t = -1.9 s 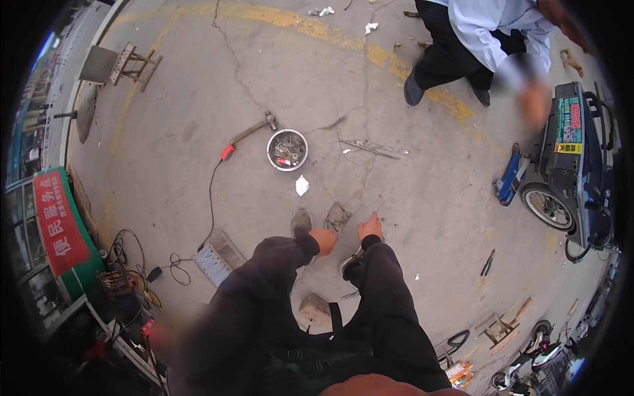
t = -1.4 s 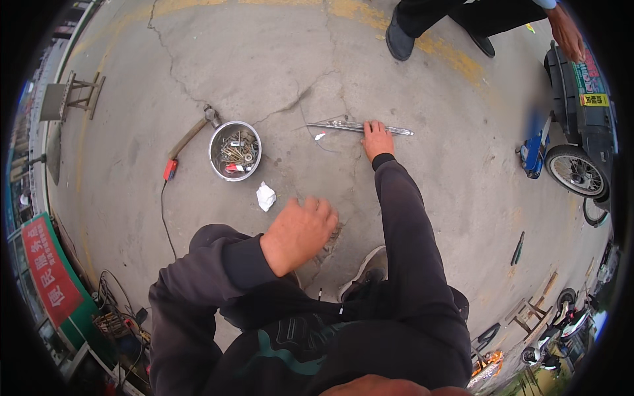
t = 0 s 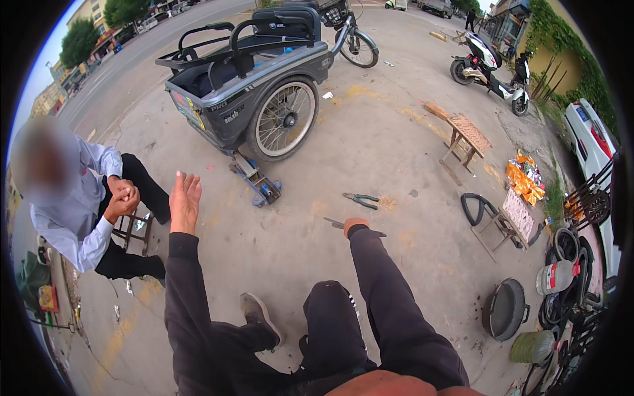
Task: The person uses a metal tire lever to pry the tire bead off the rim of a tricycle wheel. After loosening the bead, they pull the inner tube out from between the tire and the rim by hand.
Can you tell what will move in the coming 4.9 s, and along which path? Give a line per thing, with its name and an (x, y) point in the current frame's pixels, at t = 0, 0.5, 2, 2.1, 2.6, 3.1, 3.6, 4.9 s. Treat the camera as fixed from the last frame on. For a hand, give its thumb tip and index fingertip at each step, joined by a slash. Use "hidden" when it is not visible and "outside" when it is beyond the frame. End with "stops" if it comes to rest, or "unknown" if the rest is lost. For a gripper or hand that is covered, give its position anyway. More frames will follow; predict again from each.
flat metal tire lever: (355, 228) (405, 200) (336, 189) (339, 191) (300, 144) (265, 163) (247, 164) (250, 146)
round-shafted metal tire lever: (352, 225) (404, 201) (334, 198) (336, 202) (326, 189) stops
left hand: (179, 172)/(186, 174) (230, 52)/(211, 41) (259, 153)/(244, 148) (261, 149)/(247, 145) (262, 148)/(251, 146) (261, 153)/(259, 151) (262, 158)/(259, 158) (263, 154)/(255, 150)
right hand: (347, 228)/(349, 228) (403, 206)/(401, 206) (347, 197)/(343, 194) (349, 201)/(347, 197) (318, 163)/(317, 162) (267, 178)/(268, 178) (246, 171)/(247, 174) (247, 156)/(248, 159)

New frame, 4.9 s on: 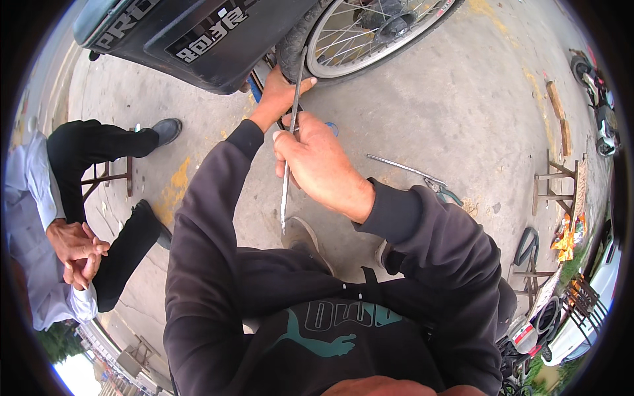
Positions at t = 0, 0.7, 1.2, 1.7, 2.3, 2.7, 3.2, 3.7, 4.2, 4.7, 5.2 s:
flat metal tire lever: (292, 134) (289, 101) (290, 93) (282, 93) (285, 130) (280, 126) (297, 133) (322, 142) (330, 150) (290, 137) (267, 116)
left hand: (315, 81)/(298, 60) (307, 73)/(298, 72) (308, 72)/(298, 71) (309, 78)/(296, 77) (310, 76)/(299, 66) (309, 78)/(297, 69) (308, 80)/(299, 73) (310, 80)/(304, 71) (317, 70)/(300, 54) (315, 77)/(308, 70) (309, 76)/(304, 70)
right hand: (280, 136)/(281, 136) (277, 112)/(291, 98) (280, 85)/(284, 93) (277, 79)/(272, 87) (278, 111)/(277, 125) (280, 98)/(277, 112) (290, 104)/(296, 123) (307, 120)/(317, 130) (326, 128)/(321, 140) (282, 112)/(280, 123) (270, 89)/(264, 102)

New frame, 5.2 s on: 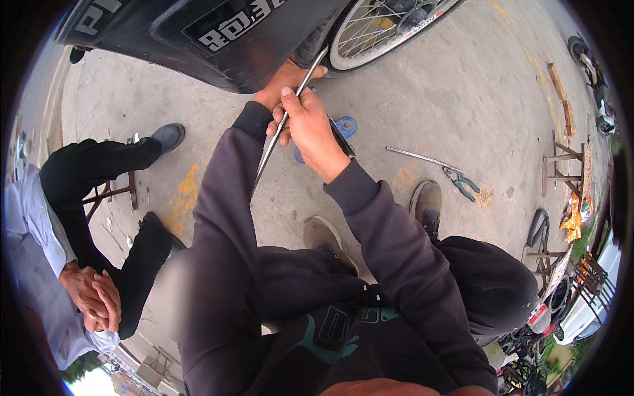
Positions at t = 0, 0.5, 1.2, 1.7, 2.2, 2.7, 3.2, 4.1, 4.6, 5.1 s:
flat metal tire lever: (285, 117) (354, 128) (395, 51) (344, 27) (361, 2) (376, 1) outside outside outside outside
round-shafted metal tire lever: (424, 157) (424, 157) (424, 157) (424, 157) (424, 157) (424, 157) (424, 157) (420, 160) (505, 106) (536, 55)
spoked tricycle wheel with tire: (391, 14) (390, 14) (397, 10) (397, 3) (397, 1) outside (402, 6) outside (400, 5) (389, 4)
left hand: (323, 70)/(316, 64) (327, 71)/(321, 64) (326, 64)/(312, 50) (328, 32)/(291, 28) (326, 23)/(278, 26) (414, 16)/outside (413, 11)/outside (398, 4)/outside (407, 6)/outside (411, 9)/outside
right hand: (287, 87)/(280, 101) (324, 96)/(330, 110) (421, 61)/(430, 55) (360, 50)/(375, 43) (361, 39)/(365, 48) (381, 58)/(386, 55) (436, 154)/(435, 169) (406, 171)/(408, 161) (484, 117)/(485, 113) (519, 73)/(512, 66)

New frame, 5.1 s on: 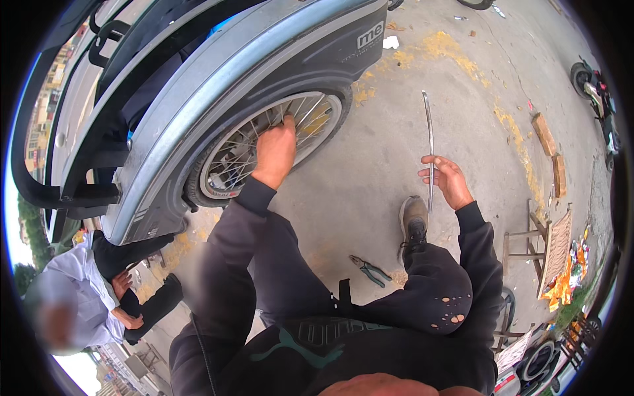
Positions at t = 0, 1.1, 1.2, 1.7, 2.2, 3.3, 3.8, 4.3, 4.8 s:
round-shafted metal tire lever: (431, 153) (396, 99) (401, 86) (395, 74) (403, 80) (325, 128) (373, 131) (400, 111) (395, 84)
left hand: (294, 138)/(288, 121) (294, 141)/(301, 124) (295, 142)/(301, 126) (294, 145)/(301, 130) (295, 143)/(300, 129) (291, 134)/(288, 116) (291, 132)/(286, 115) (289, 132)/(279, 121) (286, 134)/(276, 124)
right hand: (433, 167)/(426, 159) (390, 110)/(387, 108) (389, 98)/(387, 96) (379, 90)/(378, 88) (382, 101)/(389, 105) (312, 137)/(323, 138) (369, 131)/(373, 128) (391, 114)/(392, 116) (374, 92)/(378, 93)

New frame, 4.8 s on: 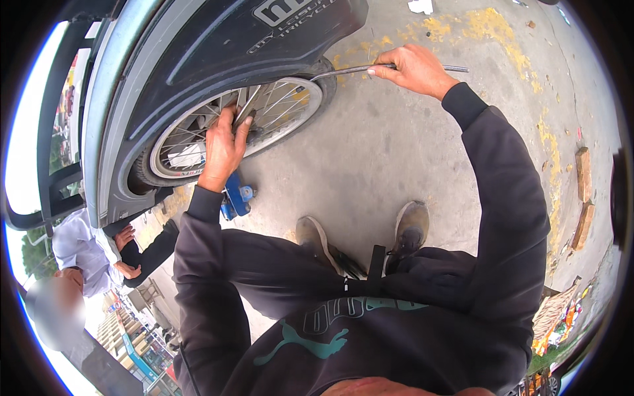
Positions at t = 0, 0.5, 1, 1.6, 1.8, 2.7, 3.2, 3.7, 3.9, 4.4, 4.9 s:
flat metal tire lever: (239, 109) (235, 106) (244, 100) (226, 108) (219, 115) (221, 117) (222, 122) (232, 107) (224, 111) (227, 152) (247, 153)
round-shafted metal tire lever: (388, 67) (367, 108) (324, 146) (332, 98) (365, 93) (376, 109) (380, 95) (304, 148) (304, 136) (376, 108) (389, 89)
left hand: (249, 117)/(240, 104) (250, 115)/(242, 105) (245, 116)/(235, 107) (228, 124)/(219, 118) (226, 122)/(218, 121) (234, 115)/(222, 122) (236, 118)/(223, 123) (239, 113)/(227, 116) (230, 115)/(222, 119) (211, 114)/(215, 126) (202, 121)/(212, 129)
right hand: (371, 70)/(381, 70) (355, 105)/(363, 116) (320, 129)/(315, 138) (330, 105)/(340, 103) (366, 100)/(377, 98) (374, 111)/(375, 109) (362, 97)/(378, 104) (300, 130)/(293, 142) (295, 129)/(296, 138) (373, 115)/(382, 116) (370, 92)/(385, 94)

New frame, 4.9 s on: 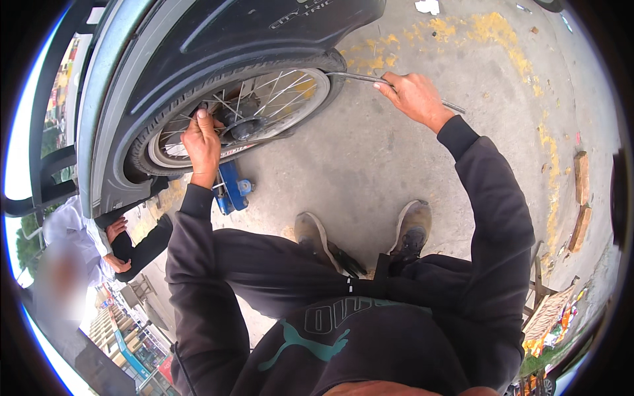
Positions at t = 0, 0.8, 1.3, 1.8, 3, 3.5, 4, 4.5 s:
flat metal tire lever: (246, 146) (276, 150) (276, 150) (285, 143) (383, 209) stops
round-shafted metal tire lever: (394, 84) (340, 142) (280, 198) (319, 144) (390, 102) (383, 98) (386, 83) (350, 139)
left hand: (203, 109)/(212, 119) (199, 112)/(211, 123) (206, 114)/(216, 118) (221, 126)/(217, 114) (312, 111)/(297, 93) (320, 96)/(300, 87) (311, 59)/(288, 62) (320, 65)/(299, 67)
right hand: (375, 87)/(389, 89) (329, 108)/(328, 132) (272, 196)/(277, 193) (307, 145)/(305, 139) (389, 106)/(394, 105) (383, 103)/(381, 94) (383, 87)/(380, 78) (336, 119)/(338, 127)

